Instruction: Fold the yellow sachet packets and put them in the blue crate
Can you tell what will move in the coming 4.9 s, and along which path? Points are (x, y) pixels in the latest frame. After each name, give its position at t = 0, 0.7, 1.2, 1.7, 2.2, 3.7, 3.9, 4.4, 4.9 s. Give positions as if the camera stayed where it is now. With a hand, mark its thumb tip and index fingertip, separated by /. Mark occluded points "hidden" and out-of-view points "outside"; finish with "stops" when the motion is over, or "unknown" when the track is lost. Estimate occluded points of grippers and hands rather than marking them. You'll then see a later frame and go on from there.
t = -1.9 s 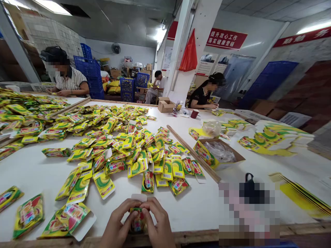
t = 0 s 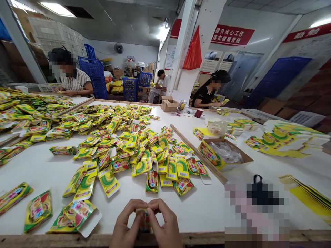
yellow and green packet: (144, 220) (146, 219) (157, 233) hidden hidden hidden hidden hidden hidden
yellow and green packet: (142, 167) (142, 167) (142, 167) (142, 167) (143, 162) (142, 220) (141, 217) (150, 219) hidden
left hand: (143, 211)/(146, 209) (143, 215)/(148, 211) (154, 227)/(153, 212) (124, 189)/(130, 181) (139, 170)/(142, 161) (140, 205)/(143, 203) (141, 201)/(142, 201) (137, 208)/(141, 199) (110, 184)/(113, 187)
right hand: (150, 208)/(147, 212) (152, 210)/(147, 212) (165, 225)/(158, 217) (178, 240)/(174, 238) (156, 233)/(151, 235) (146, 204)/(143, 202) (146, 199)/(144, 200) (159, 208)/(155, 208) (201, 234)/(199, 231)

